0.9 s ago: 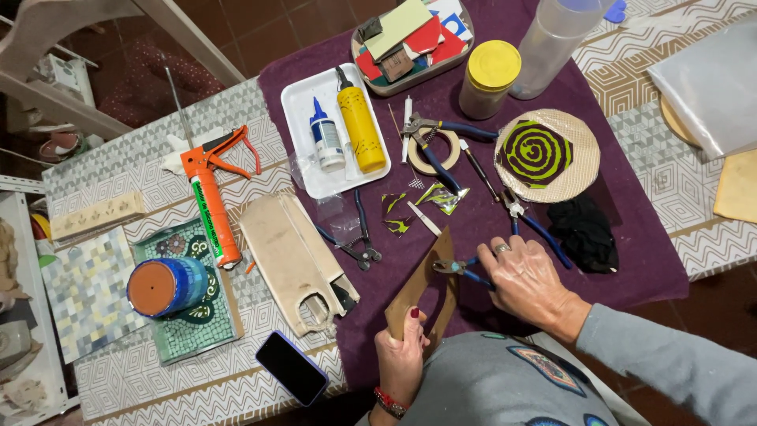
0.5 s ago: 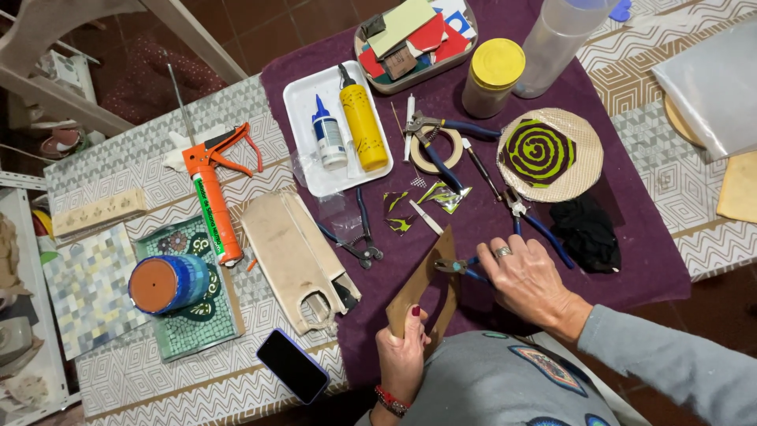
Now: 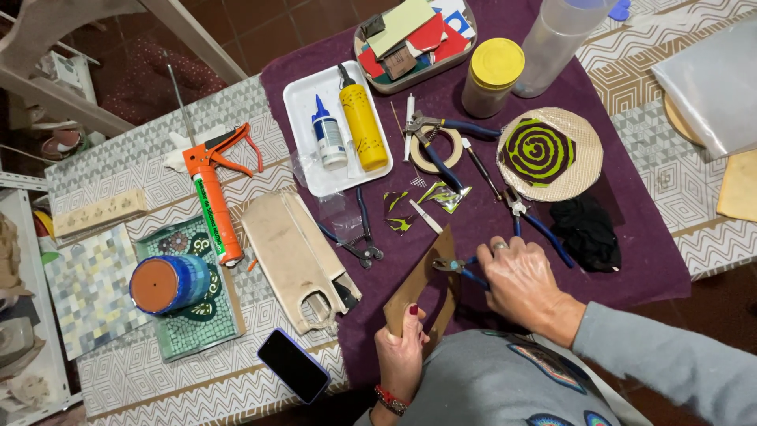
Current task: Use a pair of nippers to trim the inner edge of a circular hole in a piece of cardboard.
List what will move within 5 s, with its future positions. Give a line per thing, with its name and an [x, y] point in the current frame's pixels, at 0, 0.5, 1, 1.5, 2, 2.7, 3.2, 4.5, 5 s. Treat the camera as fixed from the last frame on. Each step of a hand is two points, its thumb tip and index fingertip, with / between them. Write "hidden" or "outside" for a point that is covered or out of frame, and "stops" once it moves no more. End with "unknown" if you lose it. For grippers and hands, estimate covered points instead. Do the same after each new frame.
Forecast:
right hand: [501, 278]/[497, 256] [499, 282]/[501, 254] [496, 282]/[493, 257] [489, 287]/[495, 269] [504, 284]/[509, 269] [497, 267]/[487, 240] [492, 271]/[486, 244] [489, 279]/[492, 255] [495, 268]/[489, 252]

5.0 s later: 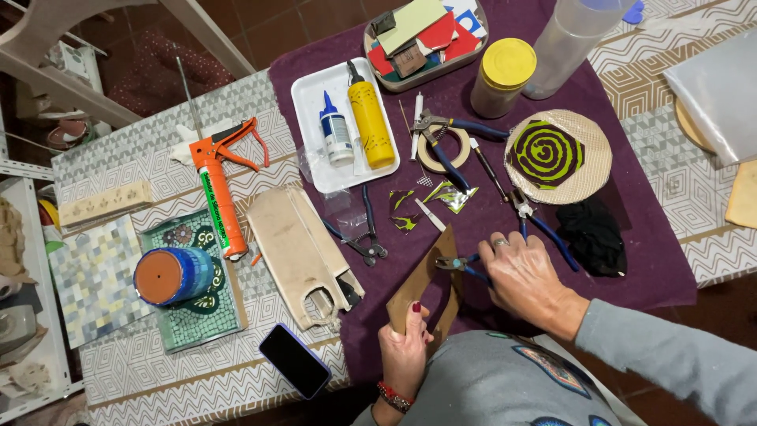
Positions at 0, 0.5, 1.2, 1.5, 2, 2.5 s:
right hand: [502, 270]/[496, 253] [503, 265]/[494, 249] [498, 283]/[494, 251] [491, 253]/[479, 234] [493, 254]/[484, 236] [502, 273]/[494, 253]

